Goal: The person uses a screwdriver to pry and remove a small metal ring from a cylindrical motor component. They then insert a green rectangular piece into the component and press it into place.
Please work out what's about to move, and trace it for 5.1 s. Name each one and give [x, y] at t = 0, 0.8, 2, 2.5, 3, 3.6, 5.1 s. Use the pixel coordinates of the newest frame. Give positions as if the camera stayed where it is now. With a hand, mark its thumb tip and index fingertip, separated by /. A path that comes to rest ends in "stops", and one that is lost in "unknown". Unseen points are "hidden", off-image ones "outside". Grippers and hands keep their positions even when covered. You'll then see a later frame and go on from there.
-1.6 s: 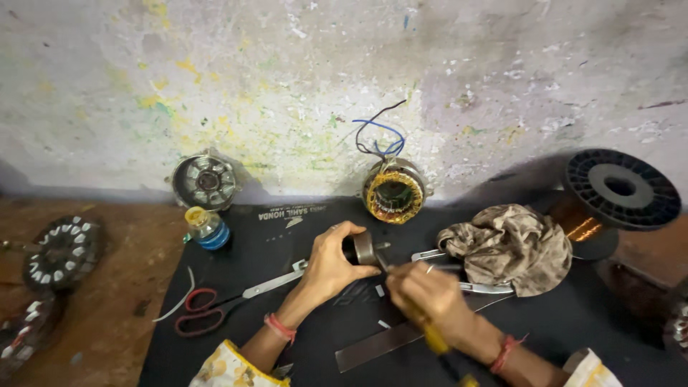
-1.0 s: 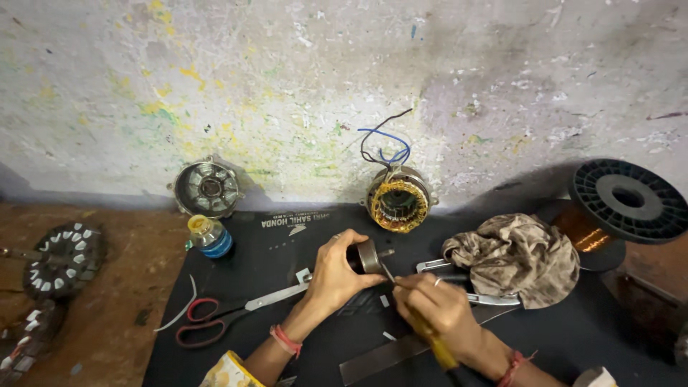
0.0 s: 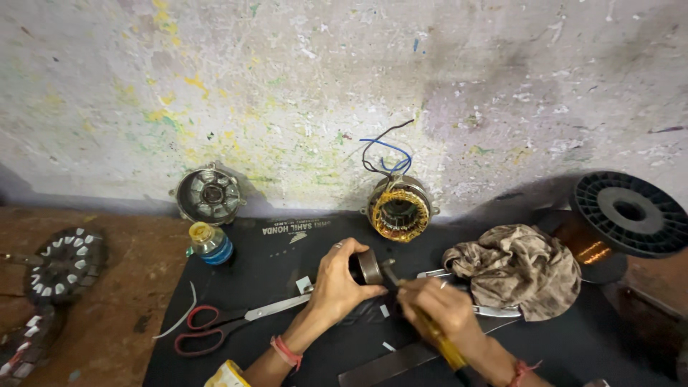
yellow-handled screwdriver: [441, 341] [453, 338] [439, 350] [438, 346] [433, 356] [435, 351] [436, 345]
right hand: [404, 301]/[404, 293] [417, 296]/[419, 289] [403, 307]/[405, 300] [408, 305]/[407, 296] [405, 316]/[407, 306] [406, 312]/[406, 302] [408, 305]/[406, 292]

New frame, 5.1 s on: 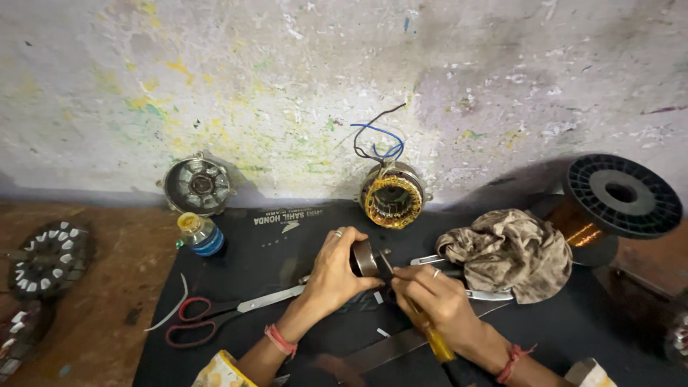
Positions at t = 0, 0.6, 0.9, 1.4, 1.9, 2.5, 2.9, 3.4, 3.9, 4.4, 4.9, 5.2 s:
yellow-handled screwdriver: [429, 331] [489, 259] [495, 248] [519, 246] [494, 240] [628, 217] [597, 214] [595, 213] [674, 206] [574, 208] [641, 198] [530, 241]
green and brown sandpaper strip: hidden [347, 355] [347, 355] [347, 353] [386, 299] [374, 311] [367, 318] stops
stained beige rag: [509, 253] [509, 253] [509, 253] [509, 253] [509, 253] [521, 268] [515, 265] [517, 270] [526, 274] [518, 277] [526, 281] [525, 295]
left hand: [380, 283]/[363, 239] [369, 250]/[367, 232] [361, 245]/[363, 239] [366, 337]/[381, 316] [380, 268]/[378, 260] [454, 261]/[462, 243] [467, 227]/[467, 237] [488, 263]/[480, 240] [475, 275]/[478, 254] [481, 260]/[487, 248] [480, 279]/[490, 260] [480, 305]/[481, 267]
right hand: [401, 292]/[400, 279] [442, 247]/[444, 258] [450, 242]/[446, 252] [466, 233]/[467, 247] [464, 237]/[465, 253] [593, 200]/[552, 223] [558, 202]/[534, 230] [555, 199]/[530, 229] [633, 188]/[601, 217] [548, 204]/[527, 229] [625, 189]/[598, 215] [514, 241]/[533, 243]

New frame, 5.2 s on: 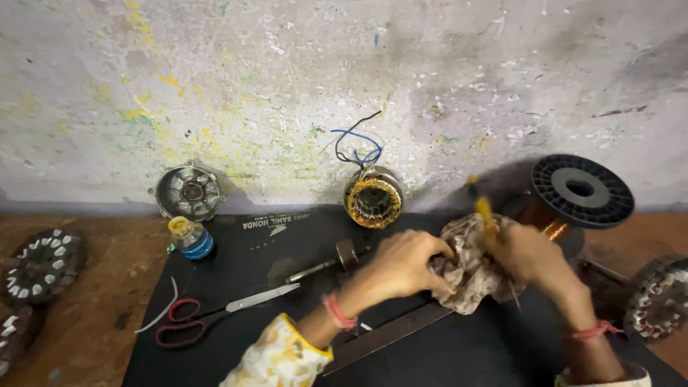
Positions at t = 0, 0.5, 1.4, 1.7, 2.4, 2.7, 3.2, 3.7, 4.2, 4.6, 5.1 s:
yellow-handled screwdriver: [492, 231] [464, 245] stops
green and brown sandpaper strip: [348, 310] [348, 310] [371, 326] [404, 251] [367, 264] [364, 263] [361, 260] [366, 273] [368, 270] [364, 260] [365, 263]
stained beige rag: [473, 262] [450, 255] stops
left hand: [448, 290]/[449, 256] [349, 279]/[338, 231] [352, 276]/[346, 240] [349, 283]/[354, 244] [350, 280]/[356, 241] [355, 286]/[351, 243] [355, 279]/[353, 241] [352, 267]/[355, 229] [351, 263]/[356, 221] [348, 277]/[352, 242] [347, 266]/[356, 223]
right hand: [480, 233]/[498, 235] [455, 242]/[476, 239] [357, 312]/[350, 295] [398, 234]/[394, 227] [366, 265]/[367, 247] [363, 270]/[369, 253] [364, 265]/[363, 249] [365, 260]/[366, 265] [365, 252]/[372, 266] [365, 268]/[366, 254] [367, 248]/[372, 267]

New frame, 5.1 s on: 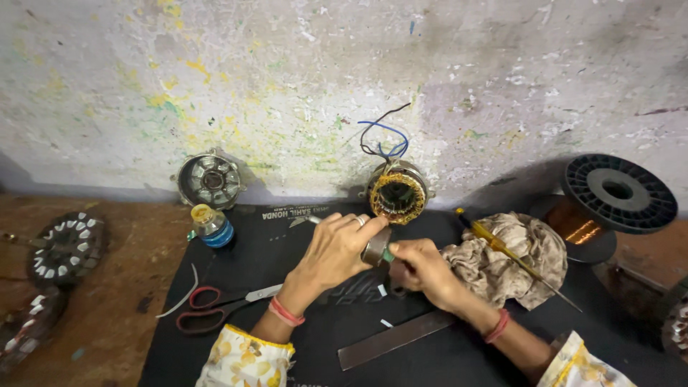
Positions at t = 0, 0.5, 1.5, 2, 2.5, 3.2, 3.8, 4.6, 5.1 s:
cylindrical metal rotor with shaft: [374, 247] [372, 251] [360, 242] [373, 246] stops
green and brown sandpaper strip: [389, 260] [392, 263] [389, 255] [390, 246] [399, 253] [391, 265] [392, 268] [387, 266] [385, 266]
left hand: [374, 263]/[386, 220] [371, 268]/[382, 229] [362, 258]/[366, 225] [380, 263]/[378, 226] [379, 262]/[381, 224] [379, 264]/[382, 220] [368, 265]/[385, 222] [369, 264]/[385, 223] [361, 246]/[386, 221]
right hand: [393, 245]/[398, 265] [395, 262]/[403, 260] [392, 268]/[391, 248] [394, 264]/[399, 242] [399, 261]/[400, 242] [397, 257]/[399, 255] [396, 249]/[397, 266] [390, 263]/[391, 271] [387, 265]/[389, 272]

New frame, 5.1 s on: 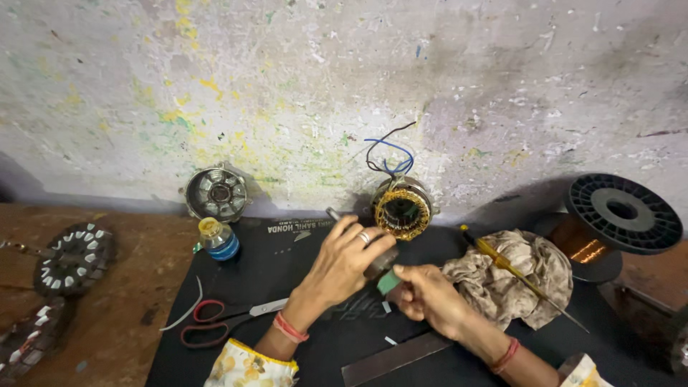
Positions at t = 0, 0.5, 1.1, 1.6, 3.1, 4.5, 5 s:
green and brown sandpaper strip: [389, 282] [396, 281] [397, 287] [395, 266] [390, 275] [389, 264] [389, 261]
left hand: [365, 261]/[391, 237] [377, 278]/[387, 239] [375, 287]/[394, 248] [379, 269]/[383, 232] [377, 289]/[384, 252] [384, 281]/[382, 245] [386, 278]/[379, 239]
right hand: [391, 281]/[393, 287] [401, 282]/[403, 276] [400, 289]/[404, 286] [399, 266]/[409, 254] [393, 285]/[404, 274] [397, 273]/[394, 254] [399, 270]/[396, 255]

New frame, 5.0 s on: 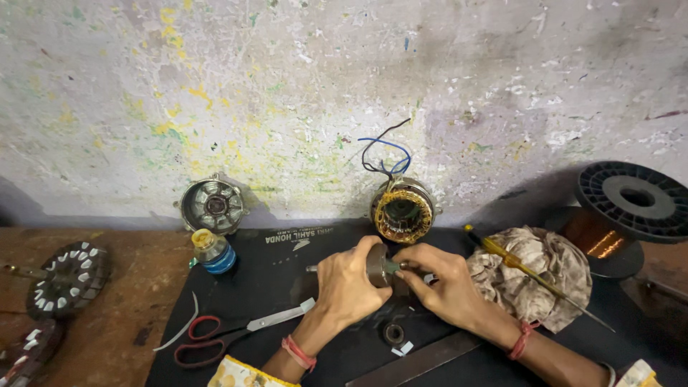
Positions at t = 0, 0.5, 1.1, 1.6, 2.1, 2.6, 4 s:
green and brown sandpaper strip: [391, 267] [394, 267] [396, 273] [402, 284] [399, 271] [398, 278] [399, 282]
left hand: [390, 285]/[380, 243] [388, 285]/[381, 243] [388, 289]/[383, 246] [375, 278]/[386, 240] [391, 290]/[386, 248] [386, 286]/[377, 245] [385, 297]/[386, 255]
right hand: [402, 275]/[399, 259] [398, 277]/[396, 253] [398, 281]/[397, 262] [395, 271]/[402, 290] [400, 280]/[402, 261] [413, 246]/[400, 248] [400, 291]/[409, 279]

